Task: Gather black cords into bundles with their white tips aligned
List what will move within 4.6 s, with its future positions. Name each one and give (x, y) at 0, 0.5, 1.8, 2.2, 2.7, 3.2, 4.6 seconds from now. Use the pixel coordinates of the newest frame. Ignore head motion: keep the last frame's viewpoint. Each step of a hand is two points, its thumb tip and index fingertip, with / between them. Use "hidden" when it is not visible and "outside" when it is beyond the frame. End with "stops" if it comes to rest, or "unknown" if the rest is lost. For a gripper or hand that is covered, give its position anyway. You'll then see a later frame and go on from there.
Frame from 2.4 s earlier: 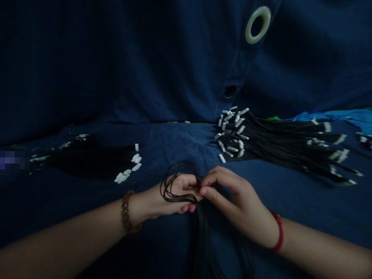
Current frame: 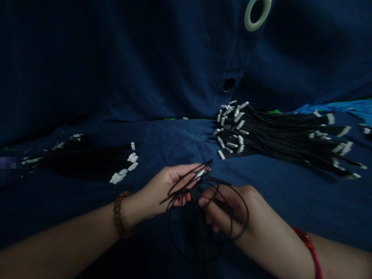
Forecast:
bunch of black cords with white tips: (196, 194) (201, 200) (191, 187) (191, 187) (193, 187) (194, 188) (195, 191)
left hand: (204, 177)/(209, 169) (202, 179)/(208, 171) (197, 174)/(201, 165) (199, 171)/(202, 166) (199, 174)/(203, 167) stops
right hand: (203, 203)/(200, 215) (203, 195)/(205, 207) (288, 153)/(258, 138) (217, 187)/(209, 186) (219, 187)/(225, 196) (214, 186)/(223, 198) (240, 220)/(228, 231)

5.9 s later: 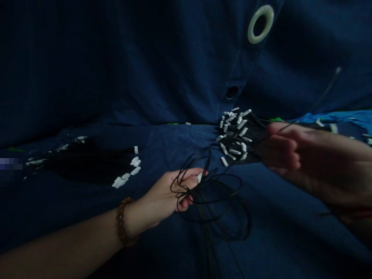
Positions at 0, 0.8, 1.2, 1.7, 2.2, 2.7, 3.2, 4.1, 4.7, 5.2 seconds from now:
bunch of black cords with white tips: (198, 194) (197, 195) (198, 197) (199, 198) (201, 200) (200, 197) (200, 196) (204, 199) (199, 192) (194, 193)
left hand: (203, 178)/(205, 173) (204, 178)/(209, 174) (206, 177)/(210, 177) (207, 184)/(211, 177) (208, 187)/(214, 178) (205, 179)/(208, 174) (202, 178)/(206, 174) (204, 178)/(208, 174) (203, 176)/(205, 171) (199, 178)/(205, 172)
right hand: (293, 132)/(259, 144) (233, 204)/(237, 218) (232, 203)/(237, 219) (227, 201)/(236, 218) (224, 199)/(227, 208) (242, 192)/(239, 192) (238, 245)/(226, 259) (214, 206)/(210, 208) (293, 116)/(288, 113) (221, 212)/(235, 231)

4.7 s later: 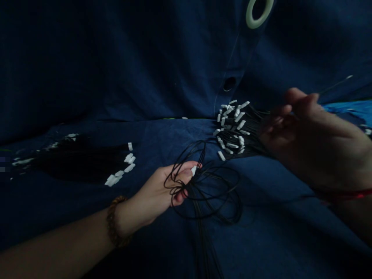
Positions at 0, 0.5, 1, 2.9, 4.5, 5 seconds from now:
right hand: (294, 104)/(289, 99) (217, 209)/(231, 228) (218, 211)/(223, 229) (256, 268)/outside (231, 173)/(228, 185) unknown

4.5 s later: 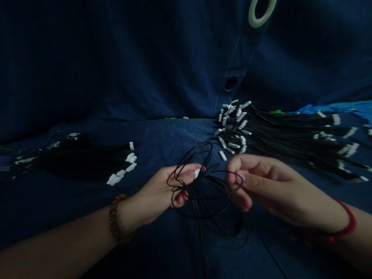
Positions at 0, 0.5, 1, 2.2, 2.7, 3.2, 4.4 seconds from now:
bunch of black cords with white tips: (194, 191) (196, 191) (196, 195) (201, 221) (201, 224) (202, 224) (199, 220)
left hand: (201, 175)/(204, 169) (199, 176)/(203, 169) (201, 177)/(203, 168) (205, 200)/(205, 189) (204, 201)/(206, 191) (213, 202)/(204, 188) (204, 196)/(204, 186)

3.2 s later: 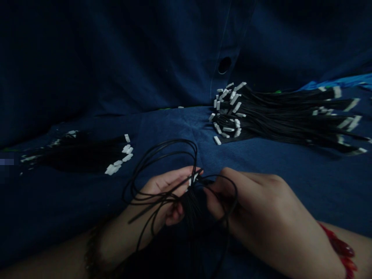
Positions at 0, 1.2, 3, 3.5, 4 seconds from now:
bunch of black cords with white tips: (189, 198) (187, 196) (180, 197) (183, 198) (184, 199)
left hand: (200, 179)/(195, 170) (191, 173)/(194, 167) unknown
right hand: (213, 193)/(222, 205) (235, 243)/(230, 262) (212, 221)/(221, 233) (210, 216)/(217, 228) (228, 206)/(229, 224)

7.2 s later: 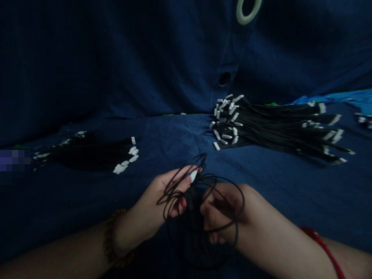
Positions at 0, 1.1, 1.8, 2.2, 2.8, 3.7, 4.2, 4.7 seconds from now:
bunch of black cords with white tips: (192, 196) (187, 192) (187, 194) (187, 193) (188, 195) (198, 202) (188, 191) (188, 192)
left hand: (193, 176)/(198, 170) (193, 176)/(195, 168) (192, 175)/(196, 170) (191, 175)/(197, 169) (190, 176)/(195, 169) (196, 180)/(201, 175) (192, 176)/(193, 166) (193, 175)/(192, 164)
right hand: (204, 207)/(200, 218) (227, 213)/(234, 235) (223, 216)/(235, 238) (223, 220)/(223, 233) (223, 210)/(220, 223) (215, 197)/(219, 218) (238, 197)/(231, 200) unknown

